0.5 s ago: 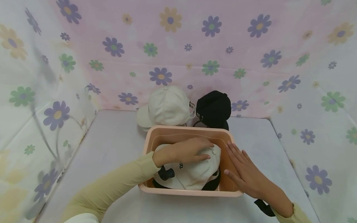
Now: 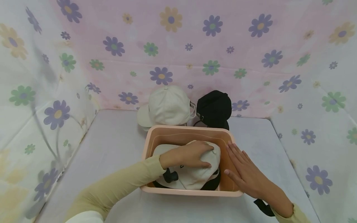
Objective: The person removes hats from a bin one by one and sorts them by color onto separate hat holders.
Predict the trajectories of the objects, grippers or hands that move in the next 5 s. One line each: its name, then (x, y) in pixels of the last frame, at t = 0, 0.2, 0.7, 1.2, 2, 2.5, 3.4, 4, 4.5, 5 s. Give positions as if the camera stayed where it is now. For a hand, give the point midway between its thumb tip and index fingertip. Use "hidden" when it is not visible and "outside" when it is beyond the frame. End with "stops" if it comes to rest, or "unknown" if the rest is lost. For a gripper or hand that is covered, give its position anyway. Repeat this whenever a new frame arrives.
white cap with black lettering: (194, 170) (193, 170) (194, 168) (194, 165) (194, 161) (194, 158) (188, 137) (176, 107) (171, 102) (170, 102)
left hand: (209, 157) (207, 155) (207, 152) (206, 147) (200, 140) (195, 136) (185, 113) (169, 82) (165, 80) (167, 81)

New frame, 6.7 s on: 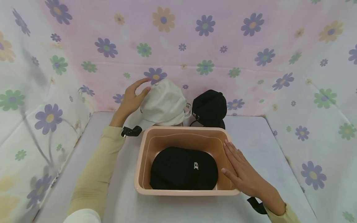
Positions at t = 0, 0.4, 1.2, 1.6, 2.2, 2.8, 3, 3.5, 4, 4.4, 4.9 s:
left hand: (146, 84) (133, 96) (122, 123) (126, 122) (124, 113) (125, 108) (126, 110) (130, 113) (130, 113) stops
right hand: (219, 156) (217, 156) (184, 93) (179, 91) (178, 92) (172, 88) (172, 93) (173, 101) (171, 105) stops

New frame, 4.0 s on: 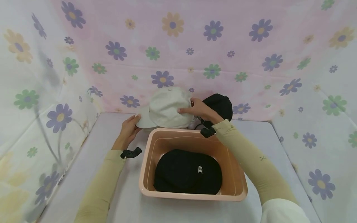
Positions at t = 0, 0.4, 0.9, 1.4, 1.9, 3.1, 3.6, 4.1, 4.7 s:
left hand: (136, 115) (138, 114) (139, 116) (139, 114) (139, 115) (142, 120) (142, 121) (138, 125) (140, 133)
right hand: (178, 108) (177, 107) (176, 109) (178, 107) (178, 107) (179, 111) (180, 111) (181, 110) (172, 127)

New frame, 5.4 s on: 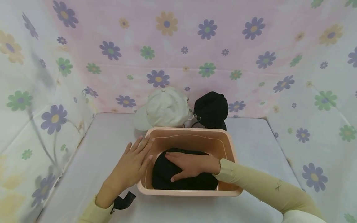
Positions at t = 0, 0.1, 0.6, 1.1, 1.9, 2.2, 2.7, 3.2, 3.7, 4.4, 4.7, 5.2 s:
black cap with small white logo: (184, 180) (184, 180) (183, 174) (183, 173) (185, 168) (184, 165) (185, 155) (197, 134) (221, 104) (219, 101) (214, 106) (214, 109)
right hand: (164, 167) (164, 167) (163, 169) (165, 167) (174, 159) (177, 154) (186, 140) (206, 115) (230, 84) (223, 82) (214, 88) (211, 91)

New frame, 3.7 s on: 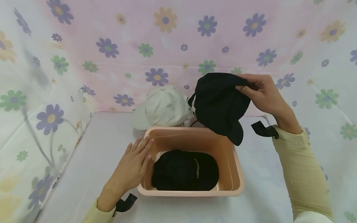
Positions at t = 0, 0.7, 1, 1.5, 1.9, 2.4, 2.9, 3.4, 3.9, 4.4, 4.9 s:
black cap with small white logo: (221, 105) (219, 101) (214, 105) (213, 108) (213, 109) (213, 110) (213, 110) (213, 110) (213, 109) stops
right hand: (231, 84) (223, 81) (214, 87) (211, 90) (210, 94) (210, 94) (219, 89) (237, 108) (232, 121) (231, 122) (232, 118)

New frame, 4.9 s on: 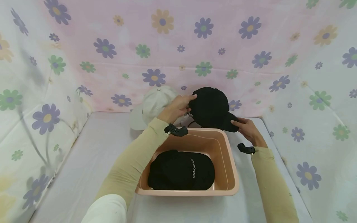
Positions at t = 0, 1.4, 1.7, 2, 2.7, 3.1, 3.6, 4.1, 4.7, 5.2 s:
left hand: (193, 97) (191, 102) (190, 103) (191, 105) (163, 121) (146, 148) (146, 151) stops
right hand: (228, 119) (226, 120) (226, 119) (225, 110) (183, 140) (165, 156) (161, 168) (161, 172) (164, 169) (168, 164)

